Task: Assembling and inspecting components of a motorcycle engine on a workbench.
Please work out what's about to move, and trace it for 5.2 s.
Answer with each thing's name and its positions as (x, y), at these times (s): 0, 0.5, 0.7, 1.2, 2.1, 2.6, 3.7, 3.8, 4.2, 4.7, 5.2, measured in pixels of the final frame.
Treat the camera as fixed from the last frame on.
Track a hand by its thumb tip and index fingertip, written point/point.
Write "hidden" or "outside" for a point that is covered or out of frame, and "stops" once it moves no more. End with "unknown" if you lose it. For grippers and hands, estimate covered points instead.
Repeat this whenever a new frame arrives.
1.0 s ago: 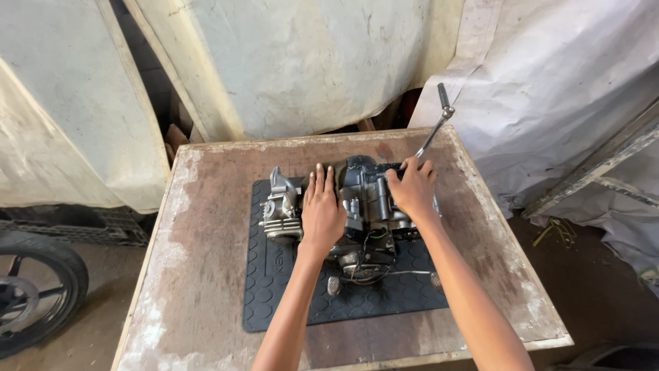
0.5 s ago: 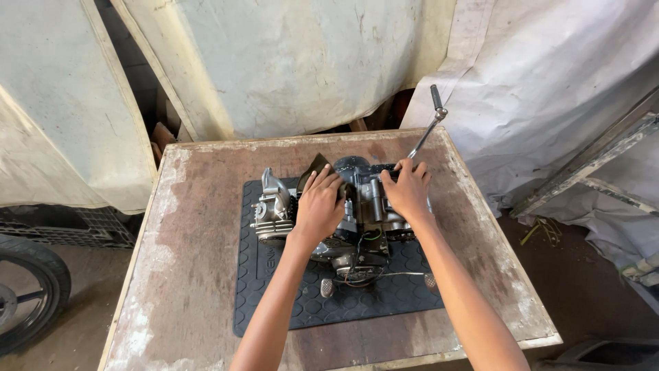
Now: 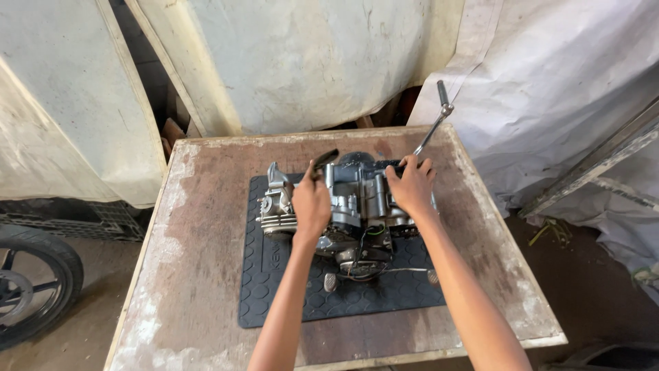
dark olive wiping cloth: (321, 165) (342, 199) (336, 193) (333, 189) (341, 210) (331, 180) (325, 187) (327, 188) (332, 163) (330, 175) (327, 161)
left hand: (322, 177)/(316, 162) (364, 236)/(361, 210) (346, 222)/(345, 193) (343, 211)/(341, 187) (354, 245)/(354, 208) (345, 195)/(336, 175) (324, 203)/(322, 180) (327, 204)/(322, 181) (353, 173)/(348, 170) (328, 187)/(329, 165) (343, 175)/(343, 178)

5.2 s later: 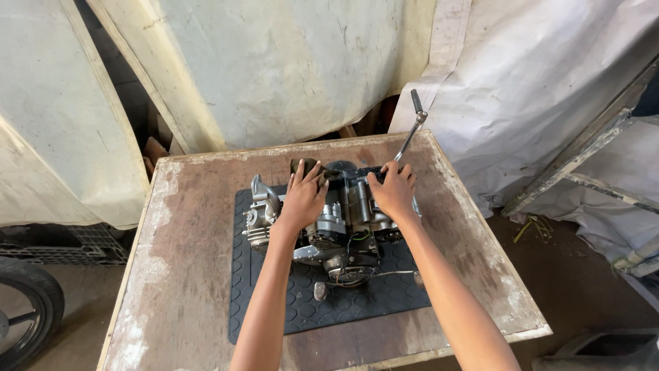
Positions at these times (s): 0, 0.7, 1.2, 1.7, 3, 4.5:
dark olive wiping cloth: (310, 170) (310, 182) (299, 186) (312, 182) (306, 188) (309, 175)
left hand: (327, 183)/(327, 186) (309, 187)/(315, 174) (302, 202)/(303, 192) (316, 196)/(311, 171) (307, 203)/(303, 189) (311, 189)/(309, 174)

